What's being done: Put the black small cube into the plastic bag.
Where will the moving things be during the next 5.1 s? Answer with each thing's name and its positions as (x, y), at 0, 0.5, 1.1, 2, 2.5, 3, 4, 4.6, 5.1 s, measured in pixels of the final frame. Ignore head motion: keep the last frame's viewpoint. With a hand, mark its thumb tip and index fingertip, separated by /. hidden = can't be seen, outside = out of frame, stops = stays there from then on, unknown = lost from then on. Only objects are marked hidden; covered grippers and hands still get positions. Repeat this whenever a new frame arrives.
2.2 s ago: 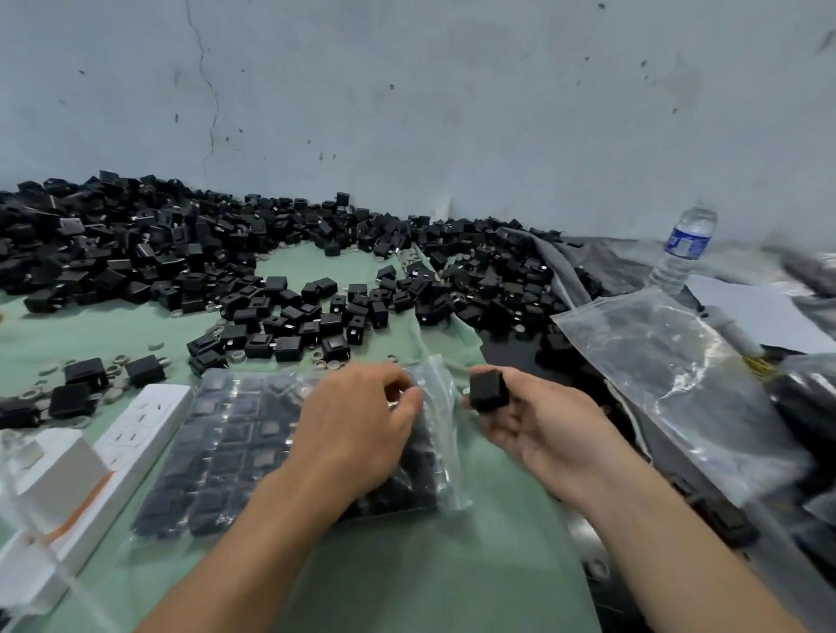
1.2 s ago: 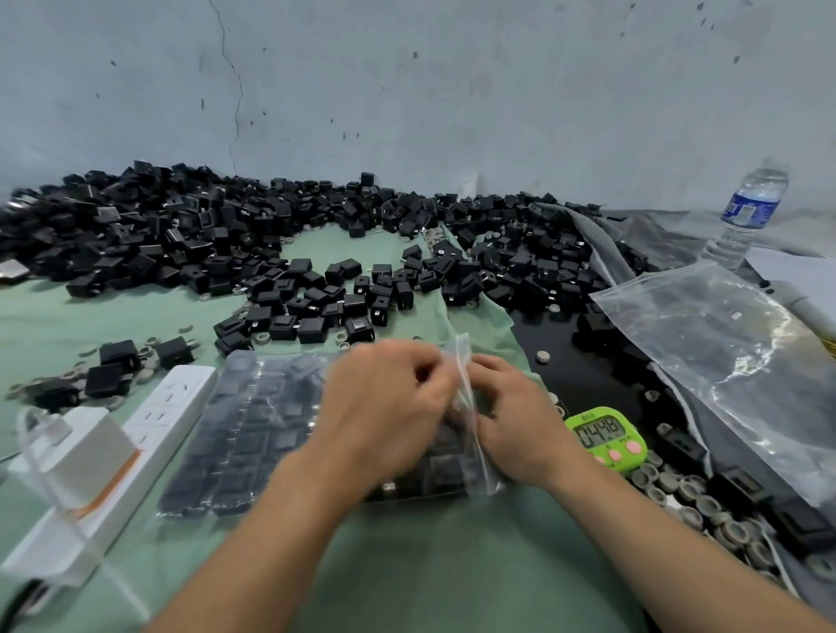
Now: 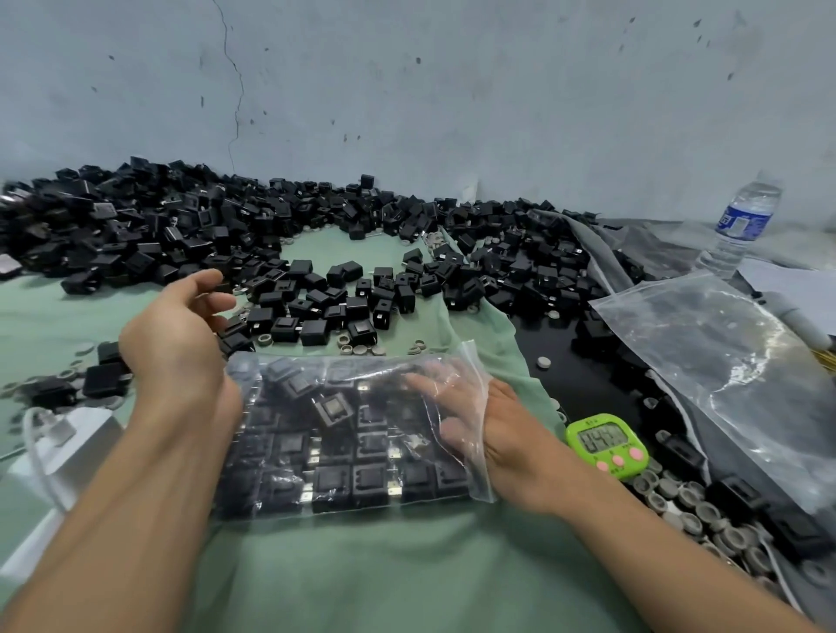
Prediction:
clear zip bag filled with black cubes: (337, 435) (339, 437) (331, 433) (332, 437) (330, 434) (333, 432) (345, 421) (356, 429) (356, 431)
small black cube: (362, 333) (354, 333) (504, 365) hidden hidden hidden hidden hidden hidden
left hand: (199, 291)/(221, 277) (286, 361)/(338, 345) (402, 359)/(402, 363) (487, 413)/(459, 438) (488, 431)/(456, 453) (484, 408)/(460, 446) (487, 377)/(474, 414) (517, 404)/(494, 432) (510, 406)/(484, 439)
right hand: (439, 411)/(403, 384) (394, 328)/(358, 322) (510, 378)/(496, 339) (471, 431)/(454, 433) unknown

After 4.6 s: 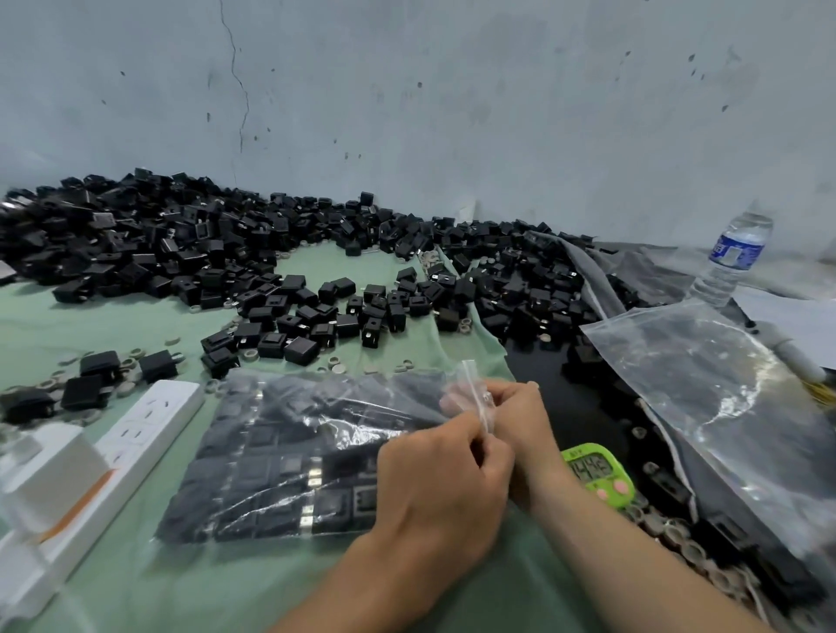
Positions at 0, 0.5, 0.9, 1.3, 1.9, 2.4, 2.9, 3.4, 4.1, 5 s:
small black cube: (447, 320) (447, 320) (447, 320) (447, 320) (440, 316) (493, 408) hidden hidden hidden hidden
left hand: (497, 433)/(473, 461) (490, 434)/(463, 468) (486, 435)/(460, 470) (480, 429)/(457, 461) (482, 420)/(458, 450) (481, 417)/(457, 455) (486, 417)/(469, 445) (489, 418)/(469, 448) (255, 385)/(307, 350) (260, 376)/(322, 364)
right hand: (438, 406)/(443, 409) (444, 416)/(424, 405) (424, 402)/(431, 413) (504, 416)/(470, 406) (456, 331)/(435, 312) (486, 402)/(490, 395) (441, 425)/(447, 424) (459, 422)/(466, 428) (440, 419)/(427, 409) (433, 425)/(428, 418)

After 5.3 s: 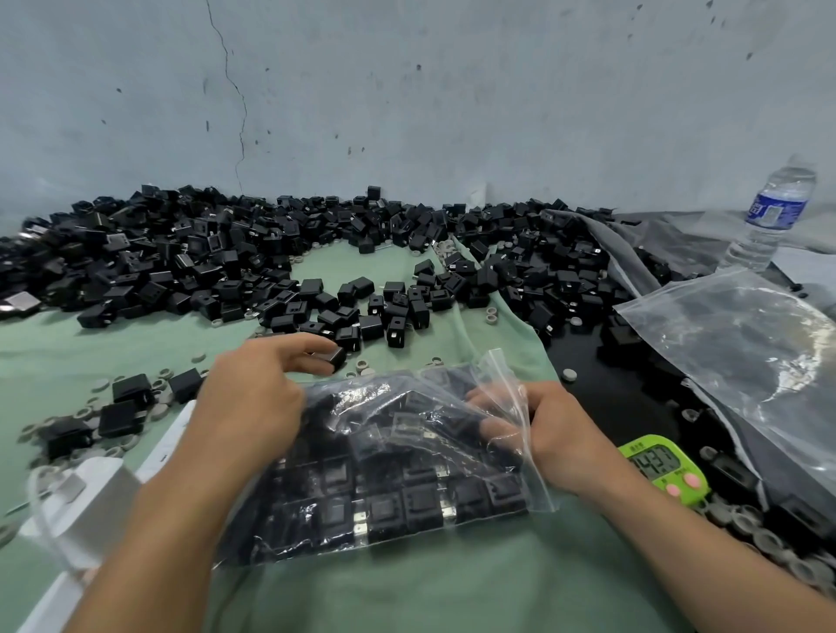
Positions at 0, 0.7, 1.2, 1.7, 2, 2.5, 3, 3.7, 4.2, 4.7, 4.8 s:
small black cube: hidden hidden hidden hidden hidden hidden (521, 305) (521, 313) (534, 391) (543, 411) hidden
left hand: (273, 393)/(335, 346) (299, 405)/(369, 384) (339, 396)/(404, 353) (351, 414)/(441, 378) (346, 410)/(420, 419) (389, 409)/(466, 397) (515, 426)/(459, 442) (503, 401)/(458, 446) (528, 413)/(506, 445) (529, 415)/(517, 441) (531, 423)/(518, 446)
right hand: (474, 422)/(467, 416) (472, 423)/(466, 416) (469, 425)/(465, 417) (474, 426)/(466, 417) (470, 424)/(466, 414) (468, 410)/(471, 412) (509, 405)/(482, 399) (520, 309)/(536, 310) (546, 403)/(540, 375) (504, 424)/(504, 424) (505, 441)/(502, 446)

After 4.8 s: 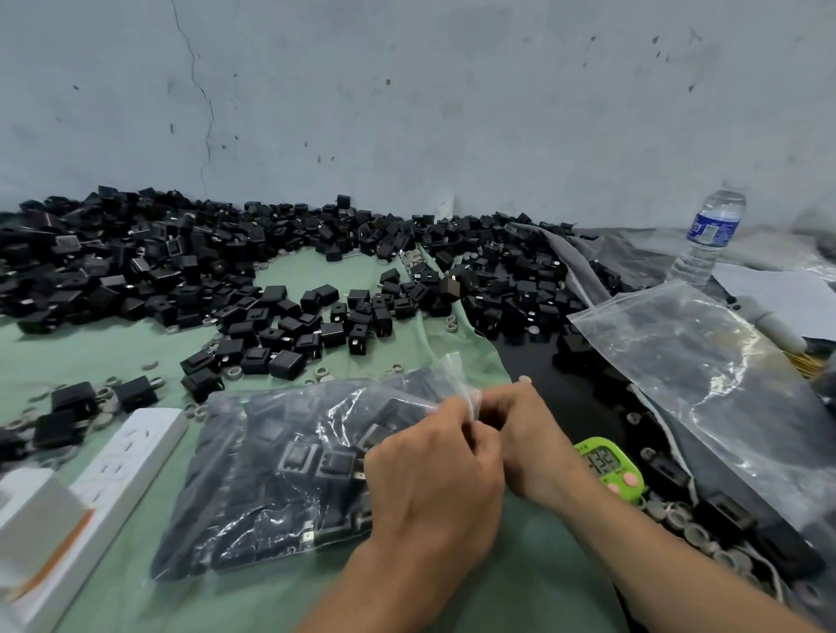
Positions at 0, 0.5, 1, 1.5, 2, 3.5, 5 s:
left hand: (479, 427)/(465, 449) (486, 440)/(466, 467) (488, 436)/(460, 466) (472, 416)/(448, 449) (483, 422)/(455, 453) (485, 427)/(463, 464) (436, 403)/(422, 373)
right hand: (457, 445)/(455, 450) (436, 434)/(399, 413) (492, 431)/(456, 428) (505, 334)/(486, 302) (488, 344)/(493, 317) (448, 440)/(452, 459) (531, 368)/(501, 370)

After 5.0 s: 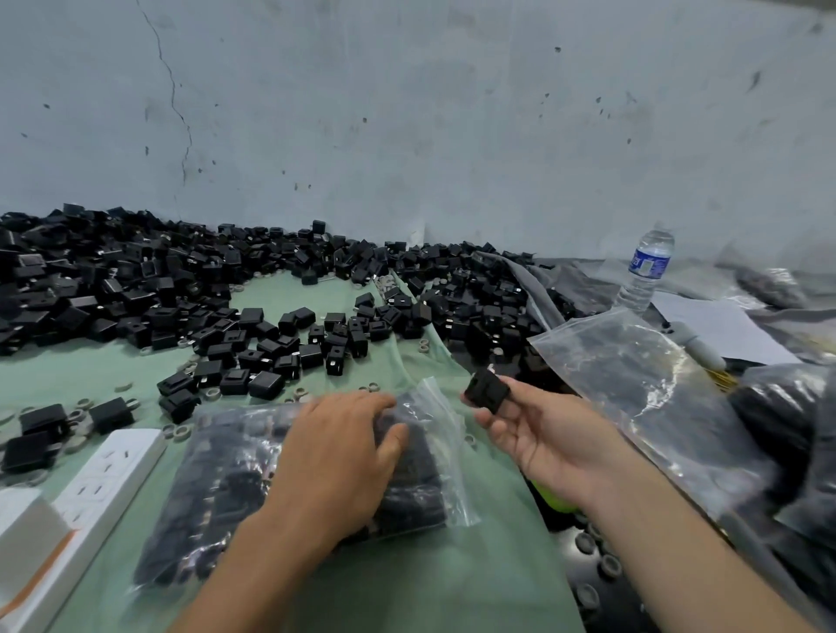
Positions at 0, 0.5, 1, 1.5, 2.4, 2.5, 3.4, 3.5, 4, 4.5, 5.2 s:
small black cube: (486, 389) (468, 424) hidden hidden hidden hidden hidden hidden hidden hidden hidden
left hand: (413, 418)/(399, 391) (453, 438)/(432, 457) (410, 393)/(403, 433) (290, 382)/(299, 406) (348, 405)/(358, 414) (371, 415)/(377, 403) (411, 453)/(390, 387) (412, 448)/(393, 396) (437, 424)/(434, 383) (323, 365)/(330, 336) (366, 394)/(384, 369)
right hand: (496, 385)/(470, 387) (468, 418)/(469, 415) (412, 434)/(411, 426) (410, 440)/(409, 434) (456, 431)/(435, 417) (475, 419)/(447, 401) (495, 356)/(488, 345) (479, 369)/(476, 357) (428, 425)/(428, 426) (402, 411)/(396, 426) (464, 418)/(433, 424)

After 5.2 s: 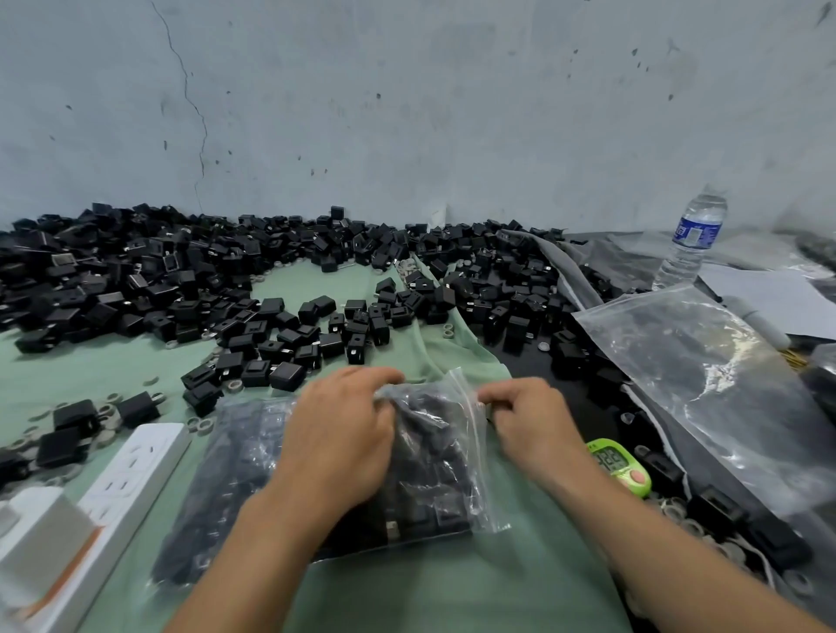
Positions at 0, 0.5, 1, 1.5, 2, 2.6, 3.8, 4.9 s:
small black cube: hidden (528, 365) (492, 426) hidden hidden hidden hidden hidden
small black cube: hidden hidden (539, 360) (539, 360) (539, 360) (539, 360) (516, 348) hidden
left hand: (385, 385)/(404, 357) (433, 432)/(425, 368) (432, 423)/(423, 370) (409, 414)/(420, 360) (473, 416)/(443, 434) (489, 432)/(480, 458) (414, 433)/(396, 373) (402, 421)/(398, 369)
right hand: (492, 407)/(458, 415) (543, 375)/(530, 351) (499, 440)/(476, 412) (454, 412)/(444, 417) (440, 435)/(432, 433) (456, 422)/(470, 444) (525, 357)/(502, 344) (432, 423)/(435, 425)

